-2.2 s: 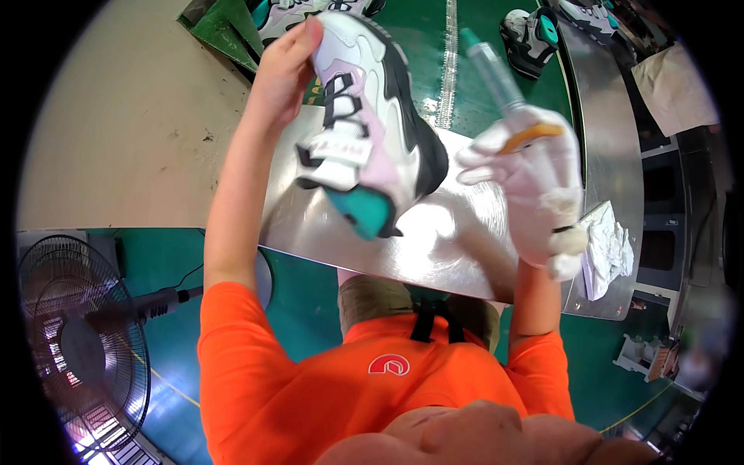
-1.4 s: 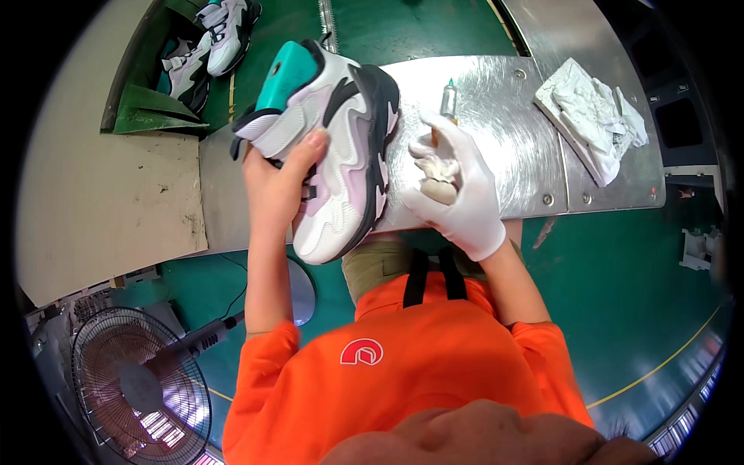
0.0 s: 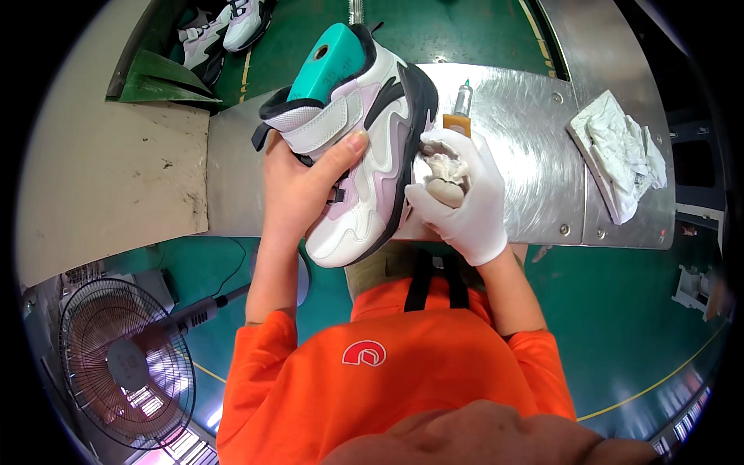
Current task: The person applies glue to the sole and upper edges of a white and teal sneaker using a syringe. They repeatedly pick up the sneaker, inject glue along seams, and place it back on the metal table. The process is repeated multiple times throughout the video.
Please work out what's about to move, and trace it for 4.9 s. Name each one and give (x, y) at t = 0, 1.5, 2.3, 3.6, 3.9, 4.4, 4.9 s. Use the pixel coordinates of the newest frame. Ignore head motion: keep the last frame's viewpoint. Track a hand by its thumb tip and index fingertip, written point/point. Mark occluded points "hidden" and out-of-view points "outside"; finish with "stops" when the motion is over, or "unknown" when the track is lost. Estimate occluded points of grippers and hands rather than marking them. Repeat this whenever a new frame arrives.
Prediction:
white, lilac and black sneaker with teal last: (355, 145) (329, 95) (276, 17) stops
white, lilac and black sneaker with teal last: outside outside outside (412, 166) (408, 160) (420, 164) (418, 162)
glue syringe with teal tip and padded plunger: (456, 130) (567, 132) (597, 198) (615, 183) (579, 180) (616, 223) (609, 215)
left hand: (360, 135)/(339, 113) (289, 65)/(299, 56) outside (399, 234)/(405, 238) (401, 241)/(407, 242) (390, 231)/(411, 236) (390, 226)/(411, 230)
right hand: (412, 187)/(432, 138) (542, 138)/(584, 95) (550, 215)/(608, 189) (593, 226)/(615, 170) (615, 264)/(585, 168) (583, 279)/(622, 219) (594, 287)/(612, 211)

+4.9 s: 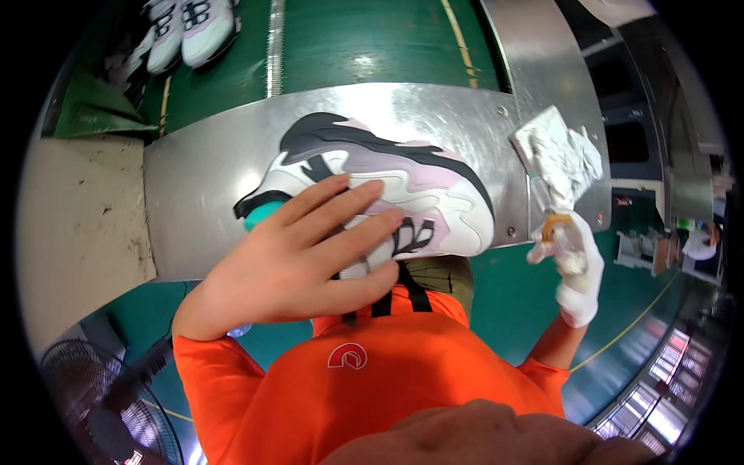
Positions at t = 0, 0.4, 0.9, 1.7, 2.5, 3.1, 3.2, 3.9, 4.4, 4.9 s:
white, lilac and black sneaker with teal last: (372, 192) (351, 183) (345, 182) (355, 184) (375, 195) (378, 207) (378, 209) (382, 212) (400, 192) (438, 171)
glue syringe with teal tip and padded plunger: (553, 216) (474, 183) (465, 176) (493, 180) (540, 219) (533, 242) (532, 244) (537, 265) (506, 257) (460, 253)
left hand: (354, 260)/(380, 264) (368, 264)/(380, 269) (374, 266)/(375, 267) (362, 265)/(378, 265) (352, 268)/(370, 251) (376, 289)/(391, 280) (375, 290)/(391, 280) (379, 289)/(393, 280) (364, 258)/(395, 217) (424, 197)/(422, 122)
right hand: (548, 281)/(555, 210) (589, 280)/(464, 165) (579, 256)/(456, 162) (598, 231)/(488, 161) (615, 279)/(529, 205) (582, 293)/(518, 229) (582, 295)/(518, 230) (574, 327)/(522, 245) (499, 351)/(514, 253) (449, 326)/(463, 266)

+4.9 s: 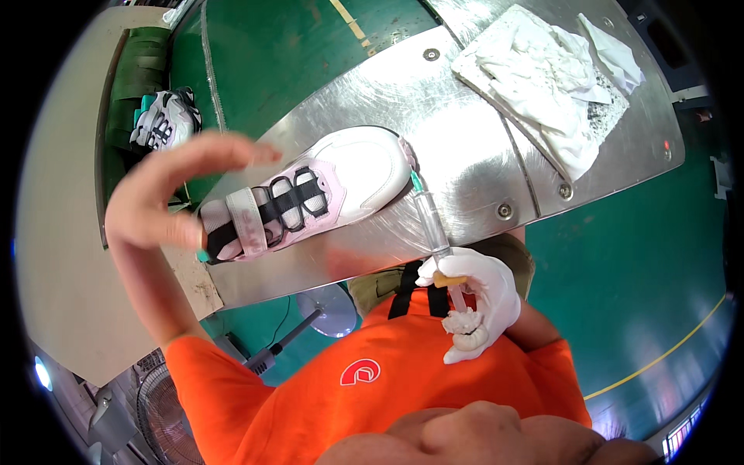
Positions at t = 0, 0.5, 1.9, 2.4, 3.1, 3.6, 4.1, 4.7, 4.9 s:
white, lilac and black sneaker with teal last: (308, 195) (278, 210) (257, 252) (258, 155) (314, 199) stops
glue syringe with teal tip and padded plunger: (442, 253) (451, 264) (54, 214) (676, 125) (449, 170) (405, 181) (407, 174) (414, 168) (413, 170)
left hand: (209, 268)/(263, 163) (347, 200)/(374, 144) (250, 201)/(232, 112) (178, 206)/(180, 195) (305, 208)/(283, 167) (316, 211)/(282, 168) (324, 213)/(282, 170) stops
right hand: (443, 340)/(430, 275) (469, 374)/(444, 277) (125, 337)/(73, 120) outside/(650, 25) (404, 247)/(417, 185) (370, 249)/(363, 200) (375, 243)/(368, 196) (381, 241)/(375, 196) (381, 240)/(373, 196)

